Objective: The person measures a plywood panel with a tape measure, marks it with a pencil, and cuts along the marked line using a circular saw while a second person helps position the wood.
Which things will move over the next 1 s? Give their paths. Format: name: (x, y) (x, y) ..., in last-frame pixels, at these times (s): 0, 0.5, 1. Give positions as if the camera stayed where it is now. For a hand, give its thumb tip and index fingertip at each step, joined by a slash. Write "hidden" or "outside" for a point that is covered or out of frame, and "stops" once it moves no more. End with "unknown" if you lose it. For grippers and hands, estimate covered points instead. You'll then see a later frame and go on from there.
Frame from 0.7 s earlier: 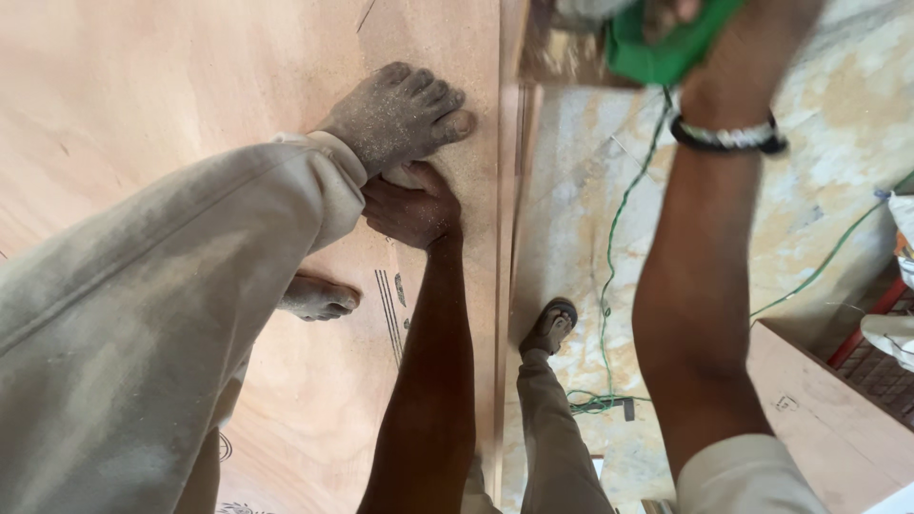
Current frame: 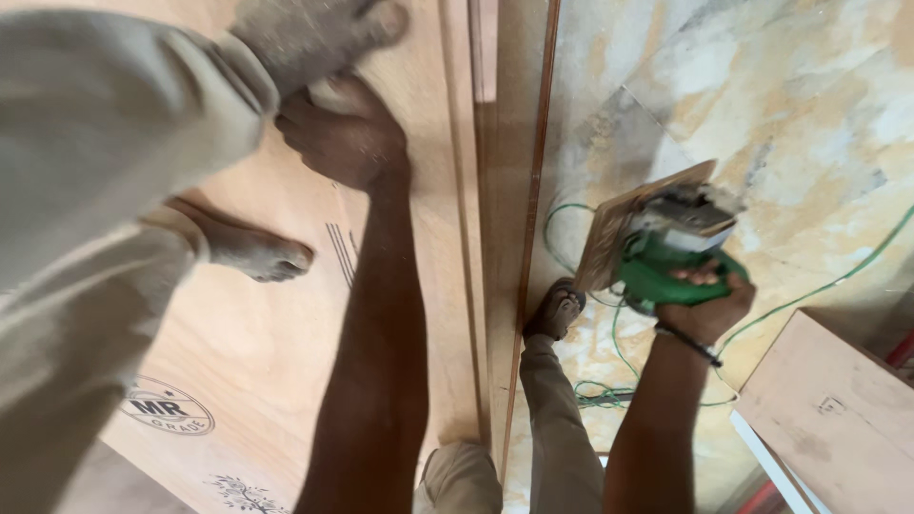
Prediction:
green circular saw: (664, 246) (651, 290) (752, 369)
left hand: (333, 69)/(294, 84) (327, 54)/(267, 76) (494, 392)/(447, 379)
right hand: (737, 272)/(722, 278) (715, 326)/(701, 317) (821, 413)/(804, 412)

